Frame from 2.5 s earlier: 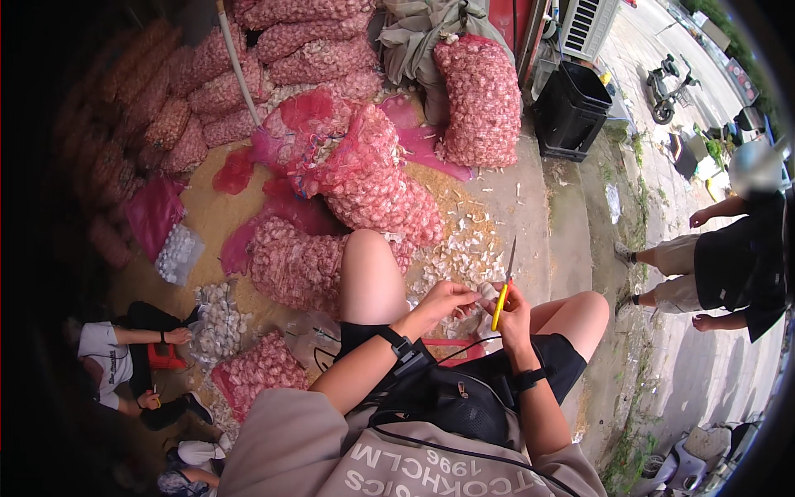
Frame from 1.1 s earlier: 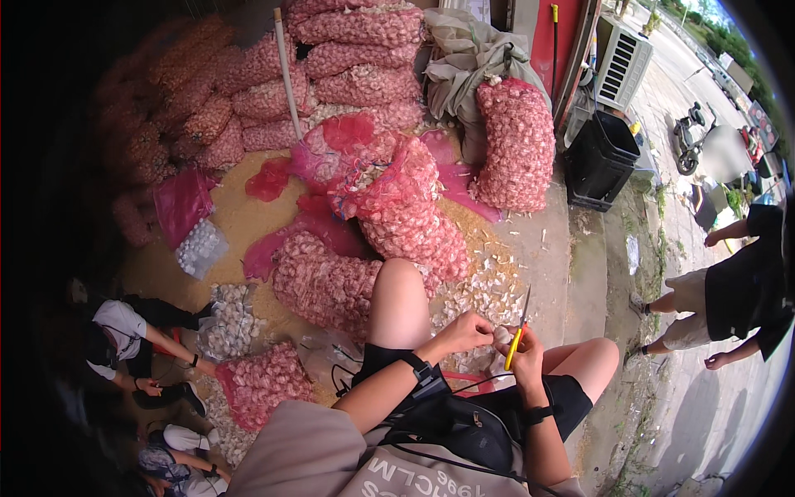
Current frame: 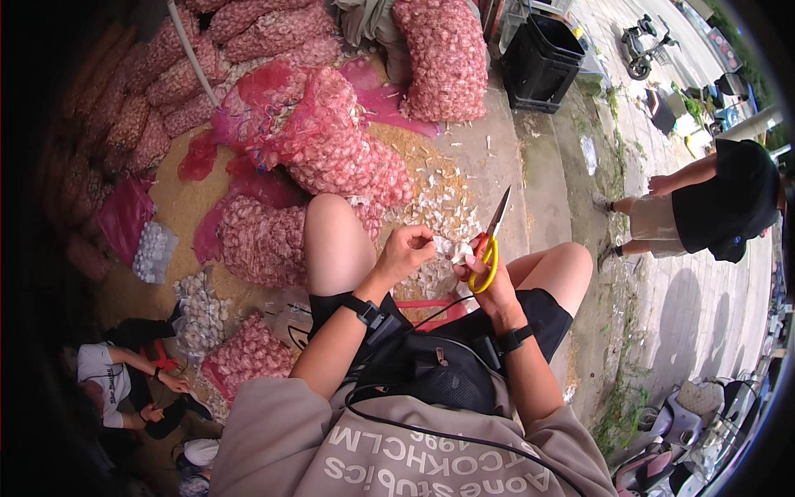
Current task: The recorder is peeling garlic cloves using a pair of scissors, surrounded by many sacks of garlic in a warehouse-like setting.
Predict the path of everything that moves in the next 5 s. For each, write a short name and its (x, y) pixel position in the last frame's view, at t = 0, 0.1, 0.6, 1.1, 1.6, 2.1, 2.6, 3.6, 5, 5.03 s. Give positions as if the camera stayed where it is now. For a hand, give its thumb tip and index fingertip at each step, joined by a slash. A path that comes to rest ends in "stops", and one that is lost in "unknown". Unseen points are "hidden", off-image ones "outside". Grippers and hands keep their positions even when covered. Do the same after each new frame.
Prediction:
yellow-handled scissors: (489, 241) (490, 242) (490, 240) (484, 240) (482, 241) (485, 241) (484, 242) (479, 237) (459, 210) (459, 208)
left hand: (436, 247)/(435, 247) (432, 242)/(432, 243) (438, 237)/(435, 228) (447, 255)/(449, 250) (443, 244)/(444, 244) (448, 255)/(448, 245) (447, 251)/(447, 247) (439, 248)/(438, 244) (430, 235)/(423, 232) (430, 235)/(423, 232)
right hand: (467, 257)/(472, 246) (470, 257)/(472, 244) (475, 253)/(471, 245) (469, 254)/(469, 246) (462, 262)/(464, 246) (467, 254)/(468, 248) (466, 254)/(468, 246) (461, 250)/(466, 247) (416, 216)/(405, 216) (418, 217)/(407, 217)

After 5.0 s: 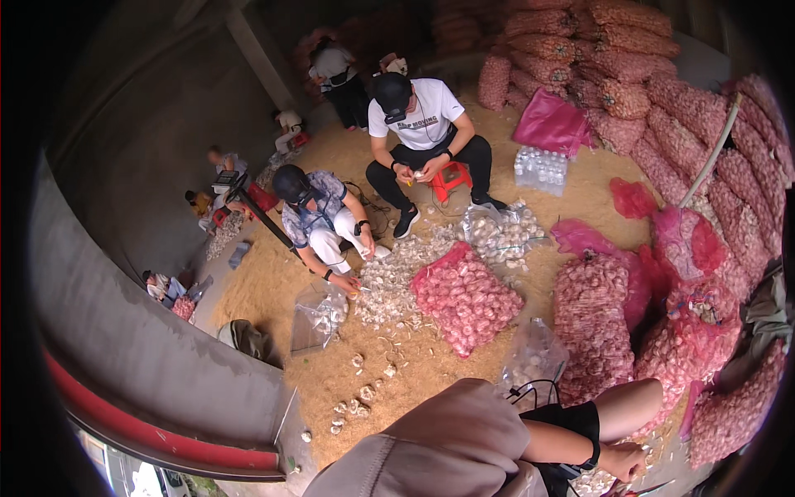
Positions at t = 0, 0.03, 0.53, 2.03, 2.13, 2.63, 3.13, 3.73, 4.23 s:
yellow-handled scissors: (641, 492) (643, 492) outside stops
left hand: (627, 478)/(629, 472) (627, 478)/(630, 472) (629, 487)/(631, 482) (625, 496)/(631, 496) outside outside outside (620, 496)/outside (624, 492)/(627, 491)
right hand: (640, 462)/(639, 452) (639, 464)/(638, 454) outside outside outside outside stops

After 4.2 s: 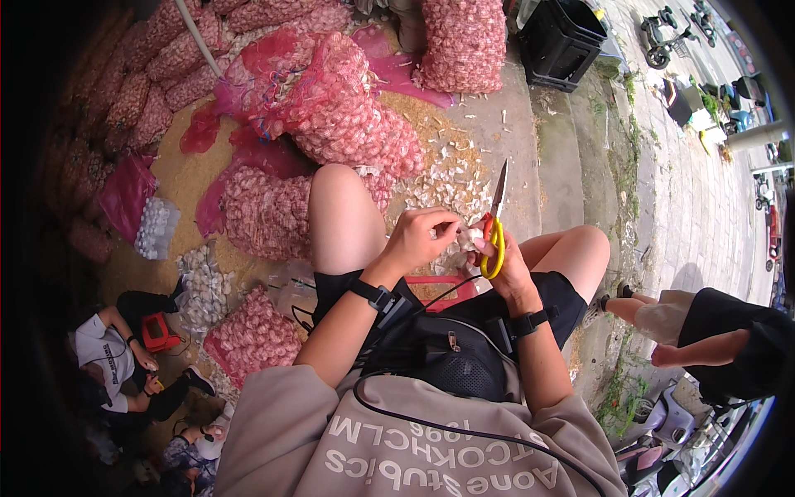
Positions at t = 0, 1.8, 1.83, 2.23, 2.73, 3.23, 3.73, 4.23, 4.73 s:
white garlic bulb: (471, 239) (228, 234) (230, 241) hidden hidden hidden hidden hidden hidden
white garlic bulb: hidden hidden hidden hidden hidden hidden hidden (297, 94) (318, 119)
left hand: (456, 226)/(456, 222) (244, 229)/(236, 223) (243, 237)/(235, 232) (295, 300)/(296, 299) (286, 156)/(287, 151) (302, 102)/(307, 96) (319, 107)/(322, 95) (310, 102)/(289, 93) (349, 115)/(333, 107)
right hand: (476, 239)/(475, 227) (480, 226)/(479, 225) (482, 227)/(480, 226) (481, 227)/(480, 227) (473, 232)/(474, 232) (485, 235)/(485, 235) (483, 233)/(480, 235) (490, 233)/(491, 220) (483, 210)/(477, 209)

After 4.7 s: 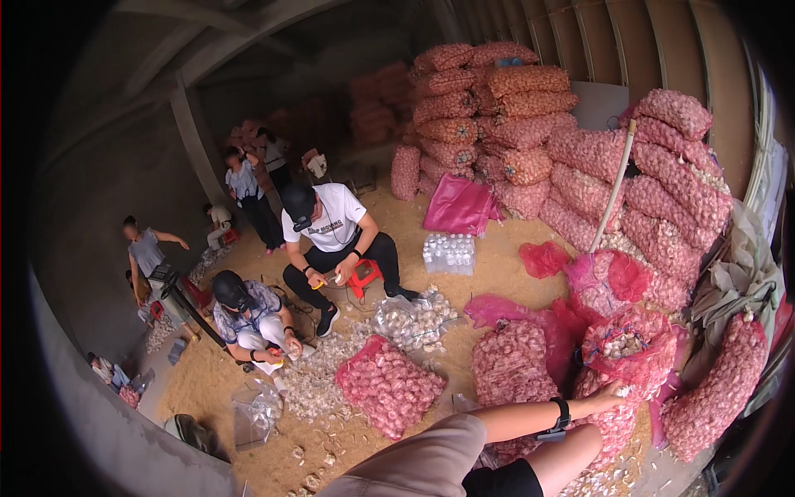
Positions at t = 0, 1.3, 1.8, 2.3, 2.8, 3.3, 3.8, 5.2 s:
white garlic bulb: (621, 390) hidden hidden hidden outside (604, 495) outside outside
left hand: (633, 413)/(632, 392) outside outside outside (615, 485)/outside (613, 477)/outside (611, 490)/outside outside

